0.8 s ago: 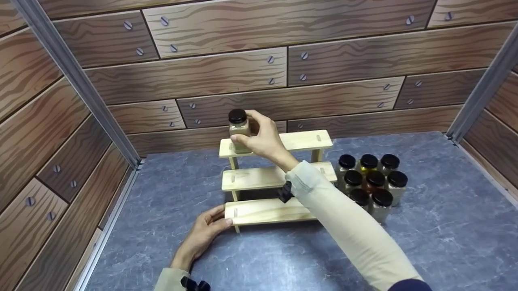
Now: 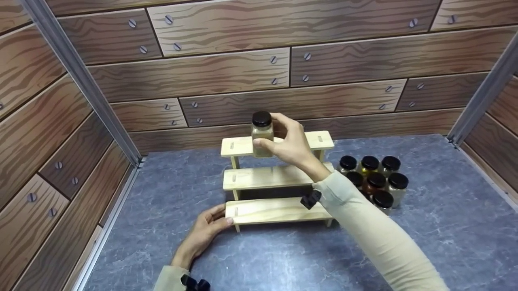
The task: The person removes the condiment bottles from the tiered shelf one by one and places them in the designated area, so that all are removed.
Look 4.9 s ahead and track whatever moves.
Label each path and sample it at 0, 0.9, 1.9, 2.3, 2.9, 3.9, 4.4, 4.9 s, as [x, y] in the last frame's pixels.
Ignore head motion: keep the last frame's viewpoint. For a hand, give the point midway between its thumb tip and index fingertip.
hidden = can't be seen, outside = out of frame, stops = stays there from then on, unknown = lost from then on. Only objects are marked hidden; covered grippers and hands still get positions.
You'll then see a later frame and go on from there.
black-lidded glass jar of beige spice: [262, 135] [289, 147] [332, 163] [350, 168] [378, 172] [404, 176] [412, 181] [416, 184]
right hand: [265, 135] [289, 146] [334, 162] [352, 167] [382, 172] [408, 177] [416, 180] [419, 184]

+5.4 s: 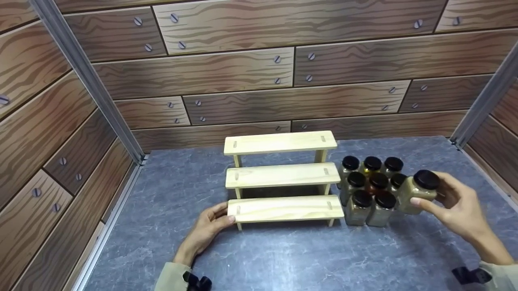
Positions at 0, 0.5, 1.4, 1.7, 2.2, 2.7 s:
black-lidded glass jar of beige spice: [418, 192] [412, 200] [406, 209] stops
right hand: [419, 192] [415, 200] [407, 208] [406, 210] [409, 211] [412, 211]

